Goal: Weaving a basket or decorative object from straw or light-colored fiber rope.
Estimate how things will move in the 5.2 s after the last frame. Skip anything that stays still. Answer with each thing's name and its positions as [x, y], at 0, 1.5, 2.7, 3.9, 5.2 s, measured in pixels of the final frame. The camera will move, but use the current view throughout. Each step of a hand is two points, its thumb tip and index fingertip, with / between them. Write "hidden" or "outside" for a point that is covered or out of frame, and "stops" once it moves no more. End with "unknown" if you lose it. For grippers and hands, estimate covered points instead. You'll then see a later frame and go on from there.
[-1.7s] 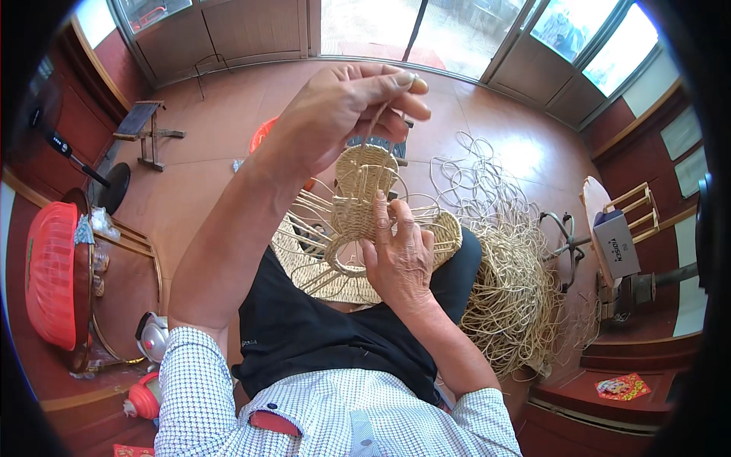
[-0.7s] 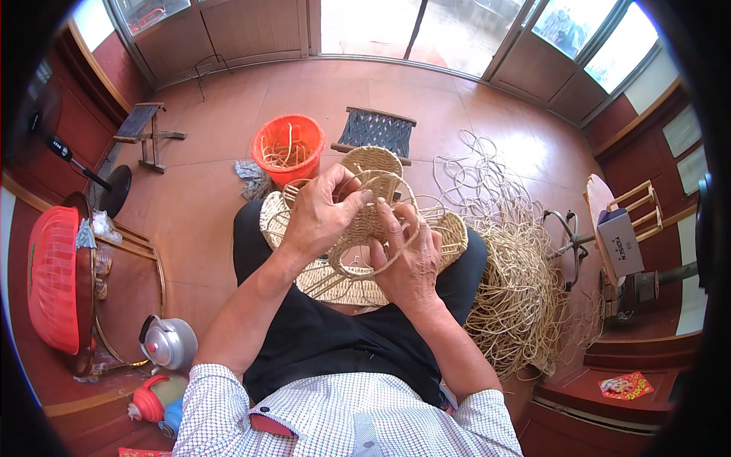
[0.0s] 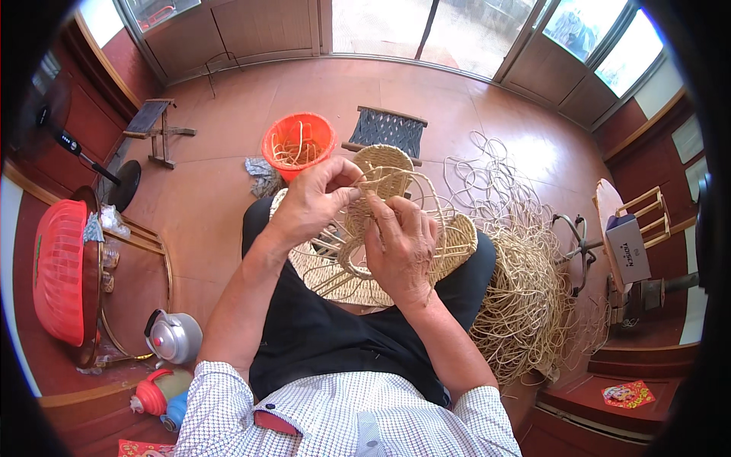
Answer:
short straw rope strand: [394, 174] [306, 226] [370, 170] [410, 260] [382, 189]
left hand: [358, 191]/[360, 181] [266, 214]/[272, 200] [339, 166]/[339, 156] [353, 201]/[352, 196] [370, 211]/[366, 199]
right hand: [375, 224]/[373, 195] [349, 206]/[354, 199] [347, 206]/[356, 195] [381, 211]/[389, 205] [380, 204]/[384, 162]

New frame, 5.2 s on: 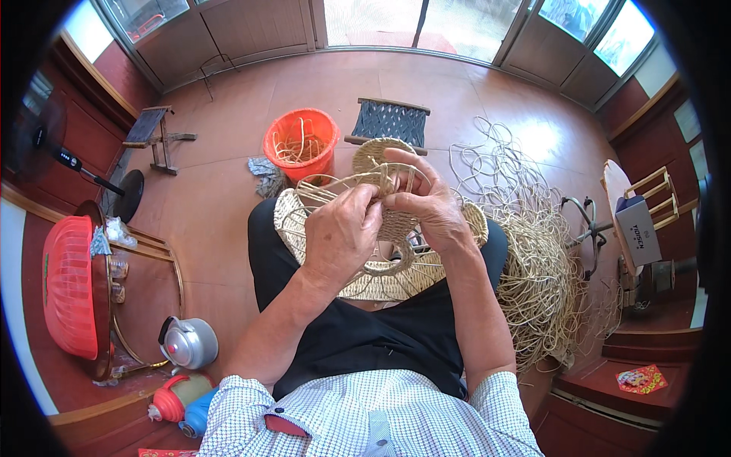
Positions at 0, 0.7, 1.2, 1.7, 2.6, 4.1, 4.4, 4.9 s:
short straw rope strand: [388, 183] [389, 198] [401, 202] [385, 204] [389, 192] [426, 189] [433, 207] [454, 199]
left hand: [378, 206]/[373, 194] [387, 214]/[390, 194] [403, 236]/[398, 199] [389, 217]/[394, 203] [387, 211]/[390, 204] [410, 209]/[413, 196] [423, 210]/[421, 202] [426, 202]/[420, 202]
right hand: [388, 199]/[388, 155] [398, 193]/[402, 162] [409, 200]/[409, 170] [408, 194]/[411, 167] [419, 196]/[427, 173] [445, 201]/[441, 197] [457, 206]/[450, 203] [505, 214]/[511, 203]

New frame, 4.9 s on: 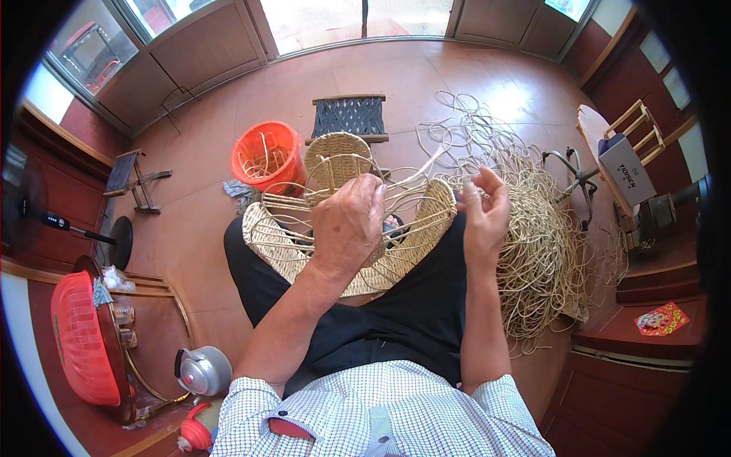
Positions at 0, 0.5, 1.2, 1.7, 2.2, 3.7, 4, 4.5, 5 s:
short straw rope strand: [411, 178] [377, 174] [376, 183] [395, 213] [405, 181] [347, 201] [322, 195] [344, 162] [336, 170]
left hand: [383, 188]/[377, 189] [375, 188]/[372, 187] [368, 190]/[362, 184] [410, 250]/[395, 249] [329, 172]/[343, 194] [326, 215]/[314, 217] [312, 203]/[298, 206] [332, 154]/[321, 152] [347, 178]/[337, 152]
right hand: [471, 182]/[476, 170] [389, 190]/[384, 181] [385, 187]/[383, 175] [376, 197]/[397, 178] [385, 180]/[399, 179] [380, 186]/[377, 184] [372, 185]/[381, 160] [356, 182]/[363, 161] [355, 185]/[359, 170]

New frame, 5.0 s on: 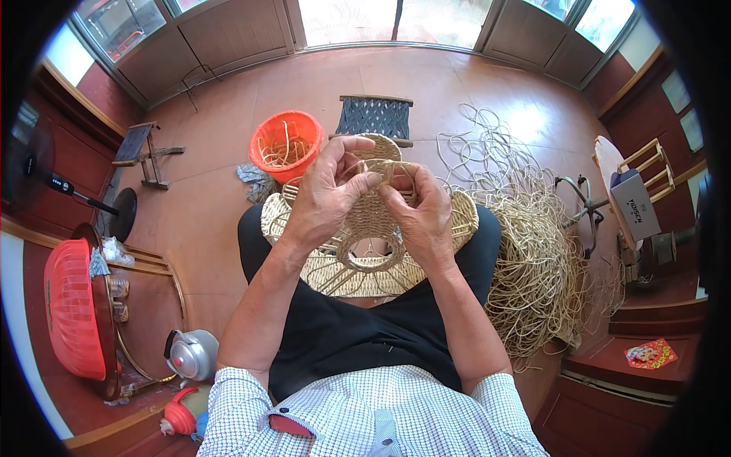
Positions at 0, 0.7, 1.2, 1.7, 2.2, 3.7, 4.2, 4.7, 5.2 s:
short straw rope strand: [368, 169] [363, 191] [345, 192] [336, 194] [324, 194] [356, 191] [351, 174] [356, 171] [363, 178]
left hand: [379, 179]/[370, 151] [347, 187]/[339, 189] [336, 187]/[336, 190] [322, 196]/[323, 190] [312, 201]/[313, 194] [341, 189]/[339, 183] [345, 182]/[345, 173] [352, 181]/[349, 173] [359, 189]/[359, 179]
right hand: [383, 187]/[389, 172] [386, 189]/[392, 172] [387, 189]/[394, 172] [391, 191]/[404, 164] [340, 201]/[342, 191] [371, 201]/[378, 187] [376, 199]/[379, 183] [378, 179]/[386, 150] [372, 188]/[372, 153]

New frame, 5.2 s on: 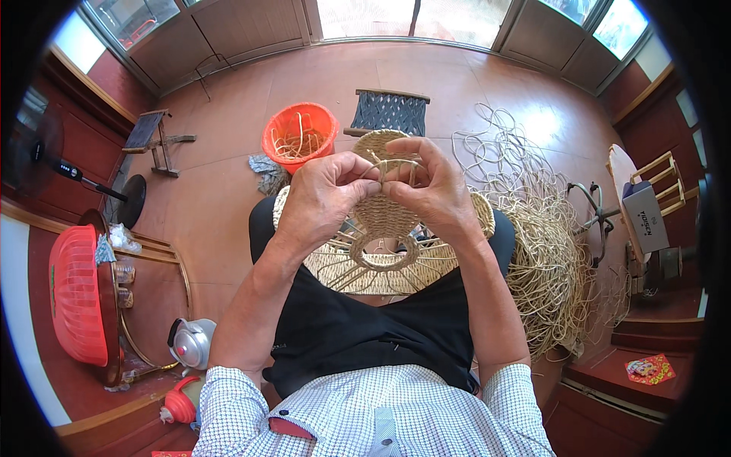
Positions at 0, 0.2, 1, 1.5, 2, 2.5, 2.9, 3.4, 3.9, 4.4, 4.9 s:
partly woven straw basket: [384, 221] [385, 221] [385, 220] [384, 221] [382, 221] [384, 221] [382, 221] [381, 220] [386, 221] [393, 218] [399, 208]
short straw rope strand: [380, 175] [382, 175] [382, 174] [383, 177] [378, 180] [369, 185] [376, 186] hidden hidden hidden hidden
left hand: [376, 186]/[376, 176] [376, 184]/[375, 179] [378, 186]/[377, 181] [378, 188]/[377, 181] [382, 185]/[386, 167] [358, 183]/[359, 172] [364, 195]/[370, 183] [330, 191]/[336, 173] [298, 201]/[297, 188] [422, 225]/[416, 203] [421, 181]/[407, 181]
right hand: [390, 186]/[391, 150] [390, 187]/[394, 155] [393, 184]/[401, 163] [394, 183]/[402, 163] [392, 183]/[403, 171] [393, 183]/[407, 171] [392, 184]/[405, 174] [405, 185]/[415, 169] [473, 208]/[479, 200] [469, 243]/[474, 239] [462, 249]/[467, 246]

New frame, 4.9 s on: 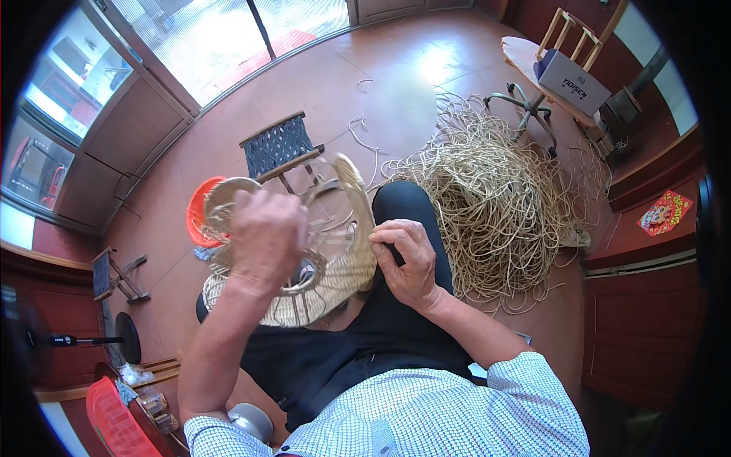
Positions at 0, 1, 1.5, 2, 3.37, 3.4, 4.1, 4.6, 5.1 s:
partly woven straw basket: [295, 243] [291, 244] [298, 256] [309, 262] [305, 255] [307, 254] [315, 249] stops
long straw rope strand: hidden hidden hidden hidden [464, 184] [466, 184] [459, 201] [460, 256] [422, 254]
left hand: [300, 208]/[289, 215] [250, 291]/[265, 285] [258, 295]/[273, 286] [274, 310]/[289, 298] [248, 315]/[259, 328] [249, 315]/[259, 328] [359, 311]/[350, 272] [399, 296]/[405, 287] [355, 292]/[370, 296]
right hand: [378, 242]/[379, 237] [356, 246]/[355, 226] [351, 285]/[350, 268] [365, 274]/[364, 271] [471, 189]/[473, 181] [471, 189]/[473, 181] [459, 220]/[454, 204] [397, 297]/[395, 282] [393, 326]/[368, 314]

